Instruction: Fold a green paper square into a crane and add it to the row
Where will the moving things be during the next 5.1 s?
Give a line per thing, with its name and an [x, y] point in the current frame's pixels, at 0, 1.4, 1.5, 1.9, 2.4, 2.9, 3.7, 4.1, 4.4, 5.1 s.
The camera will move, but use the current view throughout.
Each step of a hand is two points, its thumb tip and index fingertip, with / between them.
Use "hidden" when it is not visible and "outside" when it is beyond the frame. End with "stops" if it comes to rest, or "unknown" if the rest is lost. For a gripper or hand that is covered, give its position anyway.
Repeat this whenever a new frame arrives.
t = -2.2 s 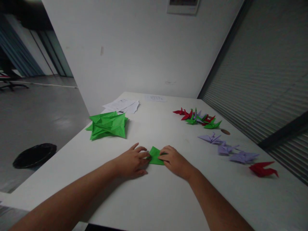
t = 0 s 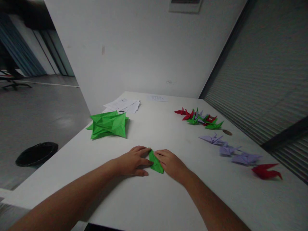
partly folded green origami paper: [155, 161] [156, 162] [156, 162] [156, 163] [156, 164] [150, 152] [151, 150] [151, 155] [152, 158] [153, 158]
left hand: [147, 177]/[153, 164] [147, 178]/[154, 164] [147, 177]/[154, 164] [149, 165]/[152, 150] [151, 162]/[151, 158] [146, 151]/[142, 147] [149, 153]/[145, 138] [150, 154]/[148, 144] [151, 154]/[146, 149] [151, 154]/[146, 149]

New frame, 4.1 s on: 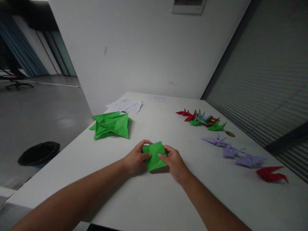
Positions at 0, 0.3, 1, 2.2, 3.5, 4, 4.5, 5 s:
partly folded green origami paper: [155, 157] [156, 159] [157, 160] [158, 161] [156, 171] [154, 170] [155, 162] [154, 162]
left hand: [154, 156]/[151, 145] [155, 155]/[150, 151] [155, 155]/[149, 150] [148, 158]/[148, 155] [151, 158]/[151, 151] [150, 165]/[151, 151] [152, 157]/[149, 144] [152, 157]/[151, 147]
right hand: [157, 154]/[157, 151] [157, 155]/[156, 154] [159, 153]/[162, 157] [166, 157]/[166, 156] [161, 172]/[159, 153] [161, 169]/[157, 152] [161, 160]/[161, 150] [156, 162]/[156, 149]

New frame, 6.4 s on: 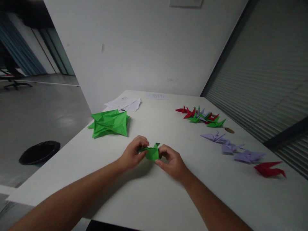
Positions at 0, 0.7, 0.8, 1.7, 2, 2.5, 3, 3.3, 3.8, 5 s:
partly folded green origami paper: [152, 153] [154, 156] [155, 158] [154, 162] [154, 161] [154, 163] stops
left hand: [148, 151]/[148, 147] [151, 155]/[146, 153] [151, 157]/[146, 154] [146, 156]/[146, 153] [145, 155]/[146, 153] [144, 156]/[150, 158] [146, 174]/[152, 162] [146, 171]/[151, 165] [147, 173]/[153, 168] [145, 182]/[155, 169]
right hand: [156, 160]/[159, 158] [156, 163]/[160, 147] [155, 163]/[158, 142] [160, 156]/[159, 151] [160, 156]/[159, 151] [160, 158]/[156, 158] [160, 164]/[157, 161] [168, 169]/[158, 160] [164, 167]/[159, 164] [161, 161]/[158, 157]

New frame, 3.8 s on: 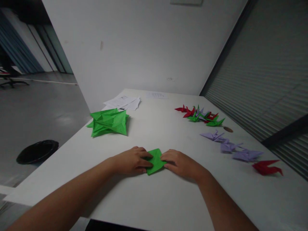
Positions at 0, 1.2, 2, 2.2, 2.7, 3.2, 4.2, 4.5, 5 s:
left hand: [146, 172]/[152, 167] [145, 181]/[155, 168] [143, 184]/[152, 173] [143, 183]/[154, 171] [146, 180]/[154, 165] [140, 168]/[151, 160] [147, 157]/[148, 153] stops
right hand: [164, 166]/[159, 163] [160, 160]/[158, 156] [161, 161]/[158, 158] [165, 161]/[161, 162] [165, 162]/[164, 166] [163, 159]/[163, 163] [163, 160]/[161, 163] [162, 162]/[162, 165] [157, 166]/[161, 164]

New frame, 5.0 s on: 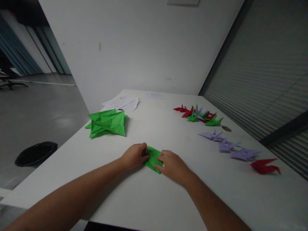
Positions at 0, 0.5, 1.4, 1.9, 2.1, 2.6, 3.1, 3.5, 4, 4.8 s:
left hand: [146, 157]/[145, 154] [145, 155]/[145, 154] [150, 162]/[149, 162] [148, 166]/[148, 160] [148, 164]/[148, 161] [146, 163]/[147, 162] [145, 165]/[147, 162] [148, 168]/[149, 156] [141, 158]/[147, 151] [142, 156]/[147, 147]
right hand: [155, 166]/[159, 165] [156, 169]/[158, 164] [159, 178]/[158, 165] [160, 172]/[160, 168] [160, 171]/[160, 167] [162, 164]/[162, 167] [163, 161]/[155, 158] [165, 160]/[157, 157] [163, 158]/[157, 156] [159, 155]/[155, 149]

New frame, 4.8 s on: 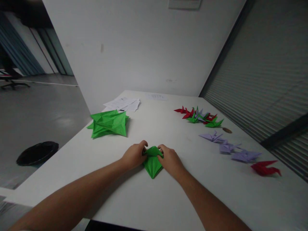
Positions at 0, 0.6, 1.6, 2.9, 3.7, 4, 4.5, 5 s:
left hand: [143, 156]/[148, 148] [143, 156]/[147, 148] [154, 169]/[151, 166] [157, 186]/[154, 162] [157, 186]/[154, 163] [156, 185]/[153, 163] [152, 185]/[151, 165] [148, 181]/[149, 167]
right hand: [160, 156]/[156, 150] [159, 156]/[157, 148] [159, 156]/[157, 148] [161, 154]/[160, 151] [163, 159]/[160, 156] stops

